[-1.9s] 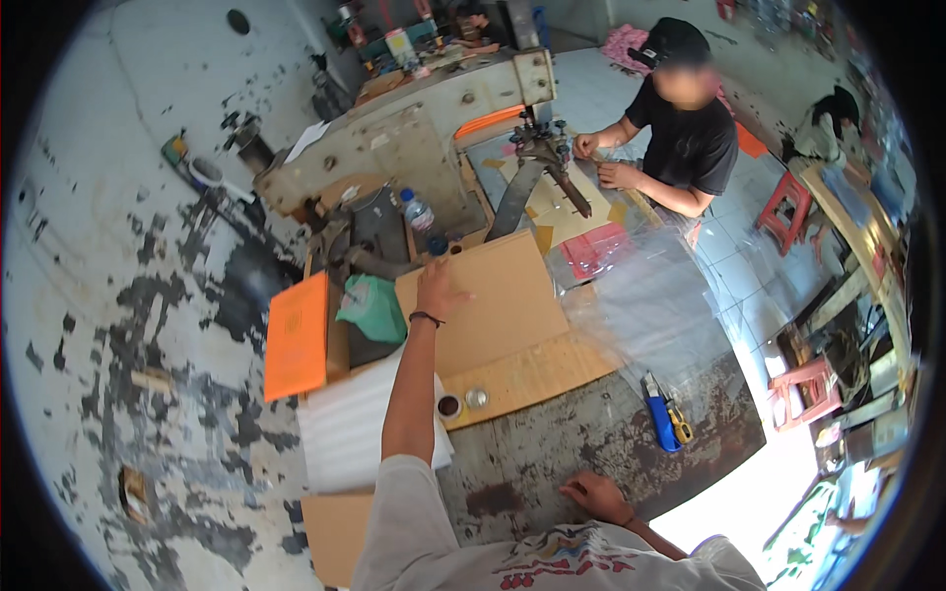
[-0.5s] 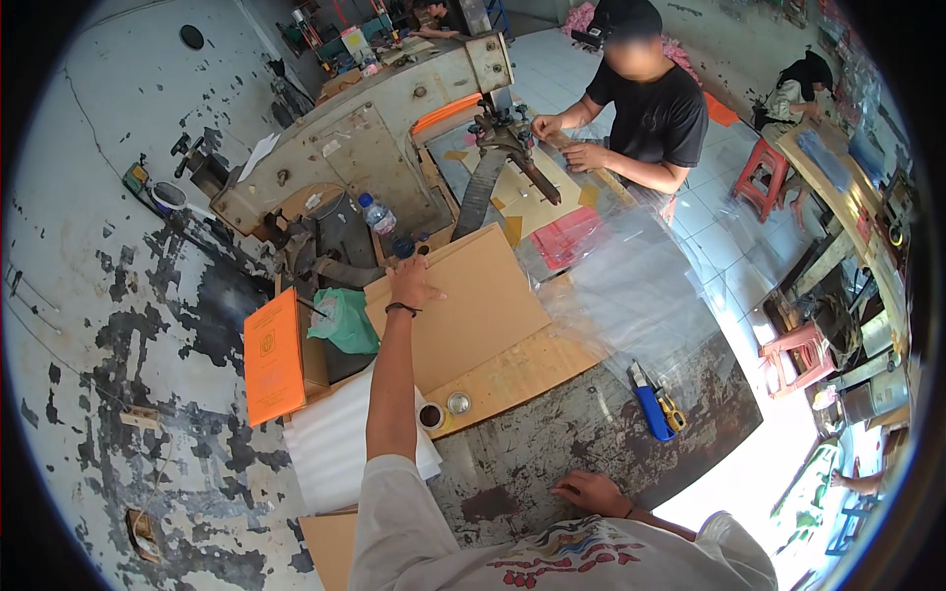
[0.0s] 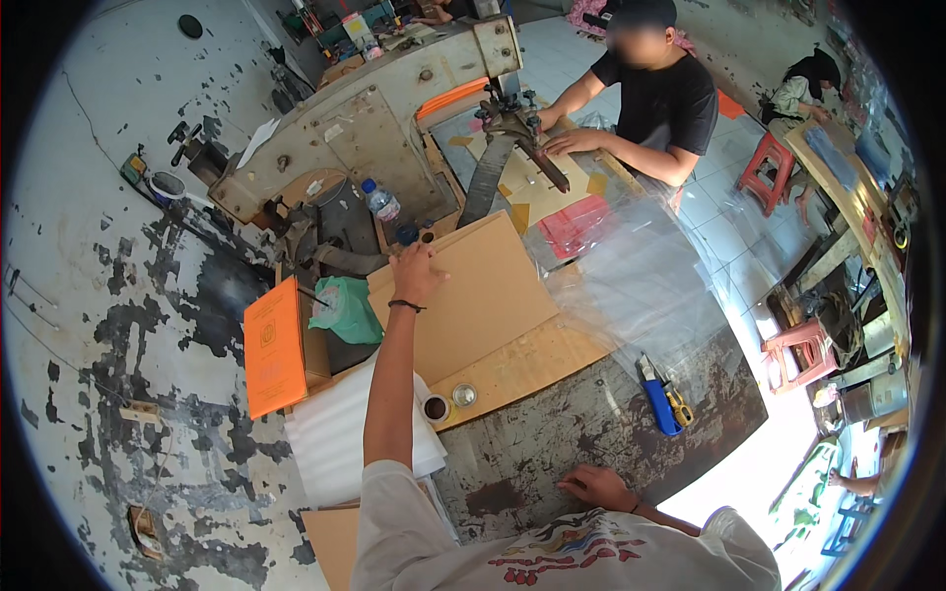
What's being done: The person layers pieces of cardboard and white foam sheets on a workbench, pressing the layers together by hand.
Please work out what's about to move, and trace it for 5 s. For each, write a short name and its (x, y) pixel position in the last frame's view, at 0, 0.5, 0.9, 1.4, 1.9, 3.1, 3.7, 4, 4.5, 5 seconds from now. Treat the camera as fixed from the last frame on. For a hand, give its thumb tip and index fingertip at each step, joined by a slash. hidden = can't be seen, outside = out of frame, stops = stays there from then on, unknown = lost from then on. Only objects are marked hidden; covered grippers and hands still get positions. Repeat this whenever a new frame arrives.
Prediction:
stack of brown cardboard sheets: (464, 293) (468, 294) (468, 301) (476, 331) (477, 335) (481, 319) (486, 349) (490, 351) (491, 347) (496, 336)
brown cardboard sheet: hidden hidden hidden hidden hidden (668, 419) (618, 436) (620, 436) (619, 444) (631, 451)
left hand: (448, 278)/(431, 256) (450, 277)/(427, 250) (464, 289)/(442, 258) (481, 326)/(462, 308) (508, 318)/(474, 295) (474, 316)/(466, 291) (488, 351)/(486, 332) (491, 362)/(491, 340) (493, 363)/(483, 348) (501, 343)/(485, 328)
right hand: (562, 488)/(568, 483) (561, 489)/(568, 484) (562, 488)/(568, 484) (567, 438)/(567, 437) (540, 298)/(568, 271) (774, 383)/(772, 371) (718, 395)/(715, 386) (718, 399)/(716, 389) (704, 417)/(708, 395) (683, 441)/(689, 426)

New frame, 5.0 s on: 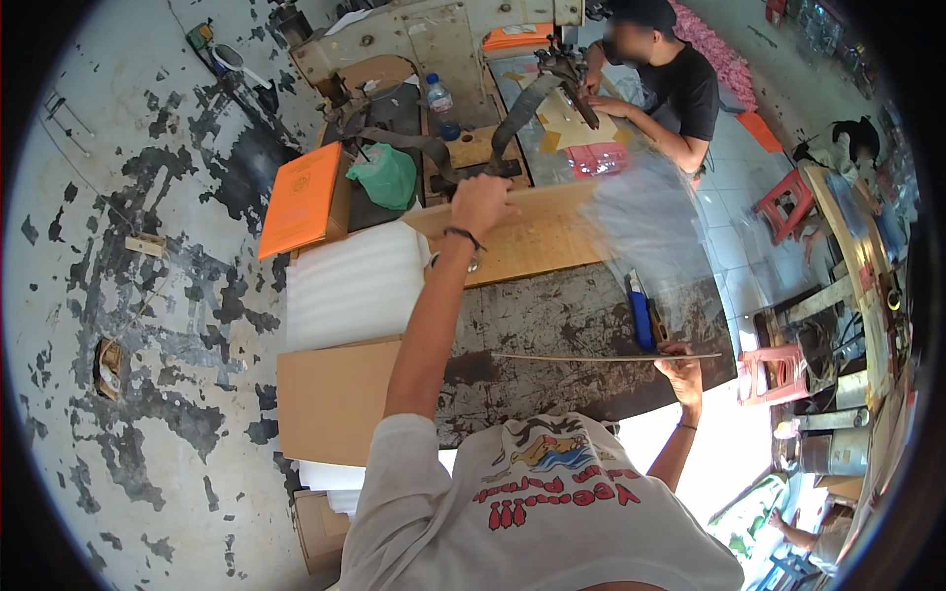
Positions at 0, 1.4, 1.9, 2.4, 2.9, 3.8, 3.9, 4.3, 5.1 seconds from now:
brown cardboard sheet: (606, 356) (588, 392) (589, 392) (583, 388) (563, 347) (511, 343) stops
left hand: (514, 213)/(503, 199) (510, 224)/(507, 201) (510, 209)/(500, 184) (521, 158)/(500, 174) (521, 165)/(499, 181) (520, 162)/(492, 185) (521, 161)/(498, 177) (522, 159)/(493, 186) (523, 160)/(493, 185)
right hand: (655, 361)/(662, 350) (651, 381)/(651, 380) (655, 383)/(653, 379) (649, 384)/(649, 379) (640, 347)/(637, 338) (560, 365)/(566, 364) (554, 368)/(561, 368) (553, 367)/(561, 368) (555, 372)/(553, 372)

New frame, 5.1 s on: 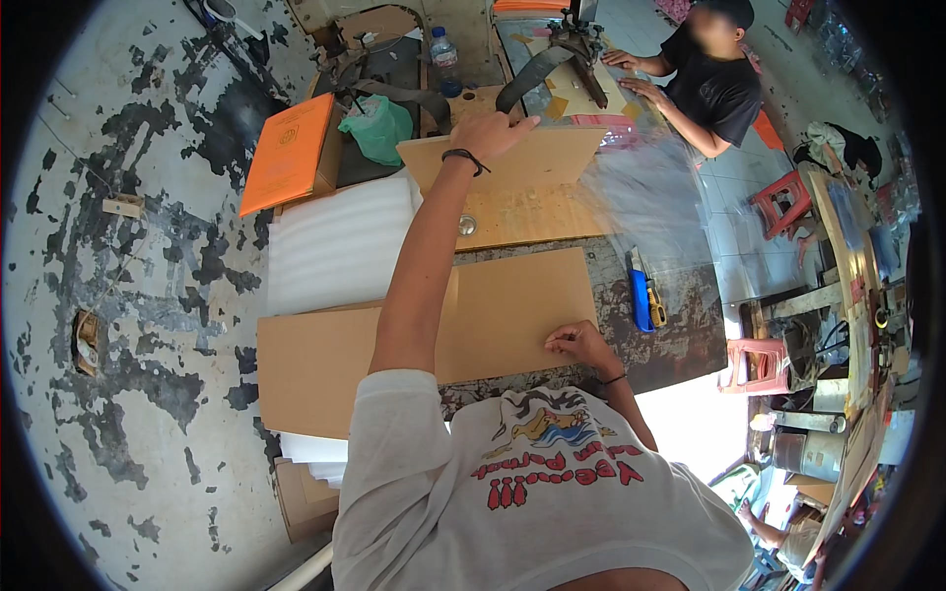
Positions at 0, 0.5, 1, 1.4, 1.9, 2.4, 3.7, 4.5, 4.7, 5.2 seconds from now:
stack of brown cardboard sheets: (507, 161) (505, 160) (503, 161) (504, 151) (493, 142) (493, 151) (480, 158) stops
left hand: (537, 122)/(501, 144) (536, 121)/(501, 143) (536, 121)/(503, 144) (534, 107)/(507, 125) (510, 106)/(491, 94) (494, 114)/(482, 102) (460, 309)/(464, 310) (477, 353)/(468, 344) (478, 355)/(472, 349) (481, 378)/(447, 350)
right hand: (550, 345)/(548, 345) (552, 337)/(550, 338) (552, 334)/(551, 336) (549, 334)/(553, 334) (552, 335)/(555, 335) (551, 331)/(553, 330) (534, 297)/(464, 316) (524, 275)/(476, 305) (489, 298)/(472, 317) (446, 243)/(446, 219)

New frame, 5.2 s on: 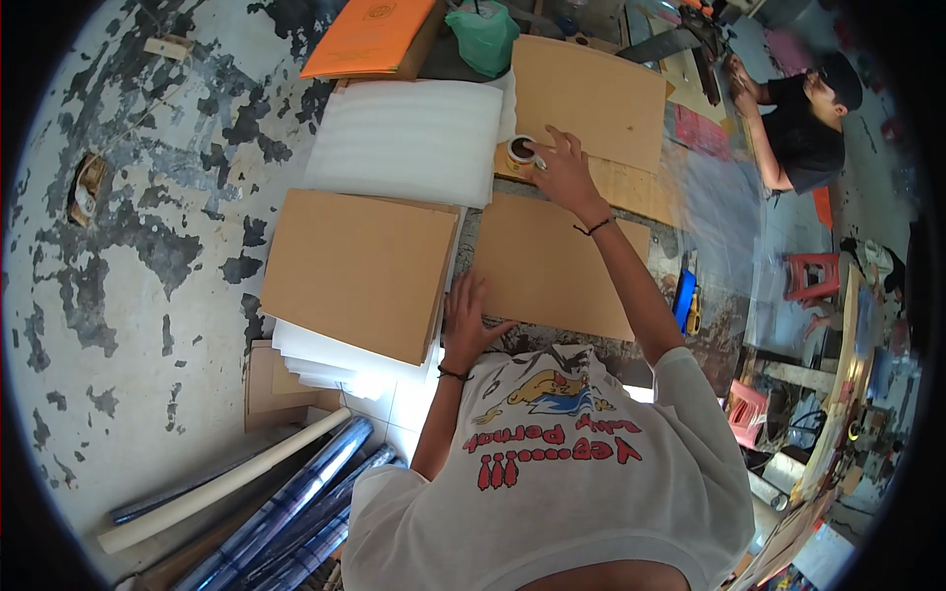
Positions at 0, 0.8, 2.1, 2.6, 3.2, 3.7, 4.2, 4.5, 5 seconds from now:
left hand: (511, 319)/(487, 279) (513, 322)/(493, 281) (510, 323)/(497, 295) (510, 322)/(495, 293) (510, 320)/(495, 293) (478, 295)/(479, 283) (483, 296)/(478, 284) stops
right hand: (524, 171)/(531, 147) (542, 124)/(524, 140) (676, 6)/outside (539, 205)/(519, 196) (517, 254)/(519, 229) (517, 314)/(512, 286) (519, 316)/(514, 287) (551, 295)/(553, 264) (558, 296)/(572, 263)

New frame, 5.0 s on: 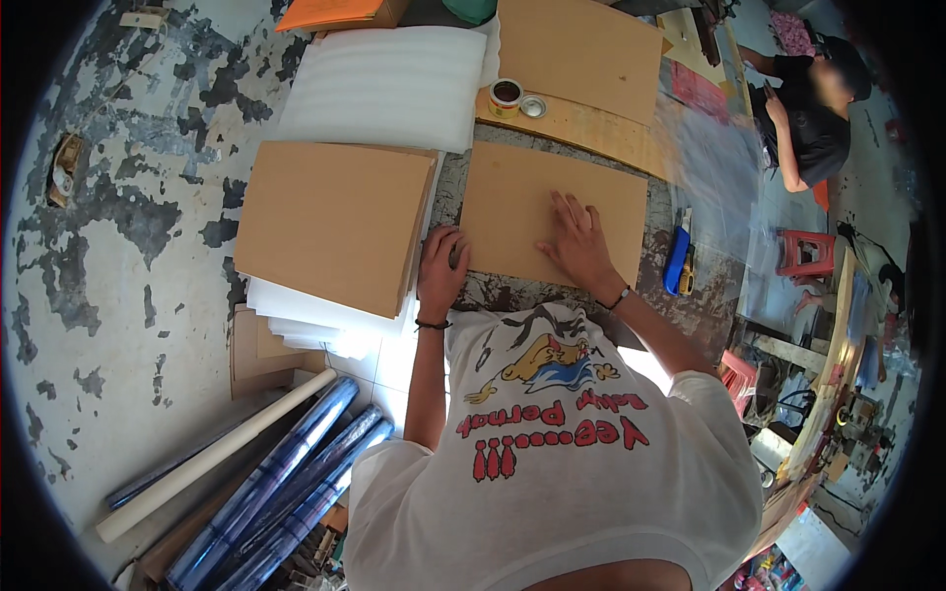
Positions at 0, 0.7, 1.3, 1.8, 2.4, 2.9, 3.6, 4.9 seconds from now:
right hand: (543, 247)/(559, 213) (502, 120)/(509, 95) (522, 77)/(516, 89) outside (735, 219)/(657, 203) (608, 286)/(612, 266) (617, 220)/(627, 197) (506, 266)/(508, 231)

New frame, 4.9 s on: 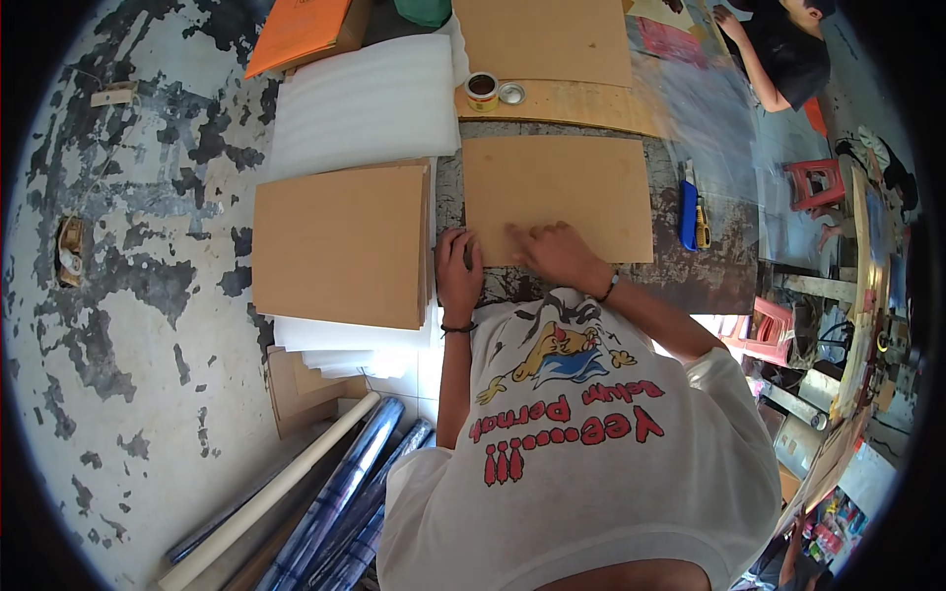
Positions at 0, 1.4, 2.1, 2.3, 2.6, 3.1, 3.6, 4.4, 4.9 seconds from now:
white foam sheet: (365, 106) (360, 104) (357, 56) (504, 77) (609, 162) (551, 200) stops
left hand: (476, 245)/(469, 234) (446, 131)/(408, 93) (398, 86)/(391, 74) (593, 201)/(602, 176) (582, 187)/(542, 148) (470, 202)/(449, 186) (477, 204)/(459, 187) (473, 198)/(457, 184) (472, 198)/(468, 183)
right hand: (521, 257)/(515, 222) (615, 228)/(614, 224) (657, 183)/(642, 172) (684, 179)/(657, 137) (675, 204)/(680, 181) (630, 206)/(652, 178) (631, 213)/(651, 190) stops

